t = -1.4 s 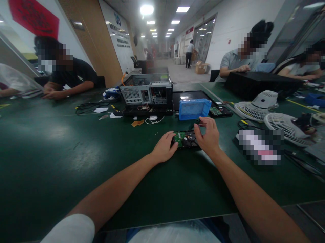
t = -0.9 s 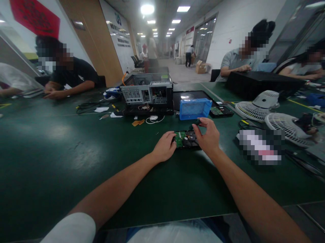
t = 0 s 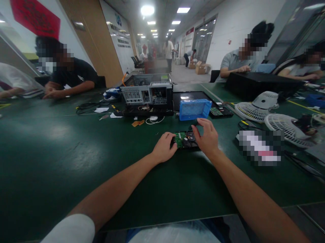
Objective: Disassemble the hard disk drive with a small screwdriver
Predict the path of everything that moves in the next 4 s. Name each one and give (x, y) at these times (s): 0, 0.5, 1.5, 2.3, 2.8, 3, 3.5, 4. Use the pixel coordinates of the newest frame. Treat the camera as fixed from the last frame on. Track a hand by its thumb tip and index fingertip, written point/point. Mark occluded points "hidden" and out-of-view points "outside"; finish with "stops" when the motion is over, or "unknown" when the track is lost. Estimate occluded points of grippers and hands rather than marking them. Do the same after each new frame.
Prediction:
left hand: (176, 143)/(177, 136) (178, 143)/(178, 135) (178, 144)/(179, 136) (178, 143)/(179, 136) (178, 143)/(179, 136) (178, 143)/(179, 136) (178, 144)/(176, 132) (181, 148)/(179, 136)
right hand: (194, 127)/(197, 120) (196, 126)/(200, 120) (197, 126)/(200, 118) (196, 126)/(200, 118) stops

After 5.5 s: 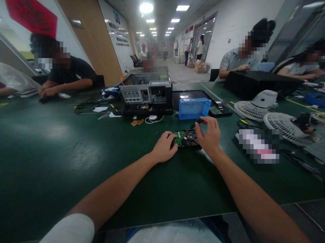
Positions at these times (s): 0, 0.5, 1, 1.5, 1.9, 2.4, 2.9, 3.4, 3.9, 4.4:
left hand: (178, 144)/(178, 136) (178, 144)/(178, 136) (178, 145)/(178, 136) (177, 144)/(178, 136) (182, 149)/(180, 136) (180, 150)/(181, 137) (179, 150)/(181, 140) (176, 149)/(180, 143) stops

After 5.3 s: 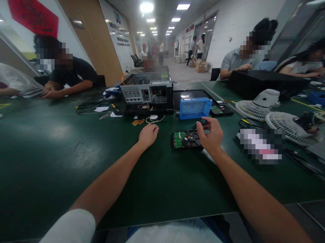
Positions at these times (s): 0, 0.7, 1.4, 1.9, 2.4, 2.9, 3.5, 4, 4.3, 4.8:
small dark-handled screwdriver: (201, 124) (201, 124) (202, 124) (202, 124) (202, 124) (195, 125) (192, 127) stops
left hand: (158, 129)/(159, 129) (161, 129)/(161, 129) (178, 131)/(178, 132) (177, 128)/(177, 130) (182, 151)/(178, 136) (181, 152)/(180, 137) stops
right hand: (199, 124)/(203, 118) (198, 124)/(202, 118) (200, 123)/(203, 118) (200, 123)/(205, 117) (199, 123)/(203, 118) (194, 126)/(198, 116) (190, 129)/(193, 117) stops

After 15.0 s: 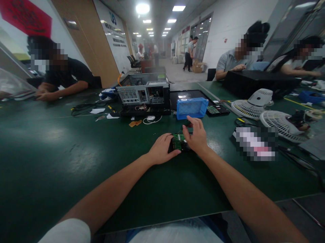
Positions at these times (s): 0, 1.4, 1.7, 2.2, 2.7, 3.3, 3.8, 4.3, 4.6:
small dark-handled screwdriver: (186, 125) (185, 124) (186, 123) (189, 126) (196, 125) stops
left hand: (180, 151)/(175, 136) (180, 151)/(175, 136) (180, 151)/(175, 136) (181, 152)/(176, 137) (174, 141)/(170, 131) (154, 134)/(154, 134) (174, 137)/(174, 138) stops
right hand: (186, 126)/(188, 116) (185, 127)/(188, 115) (186, 127)/(189, 116) (185, 128)/(188, 118) (191, 125)/(197, 116) (194, 123)/(200, 116) (193, 124)/(198, 116) stops

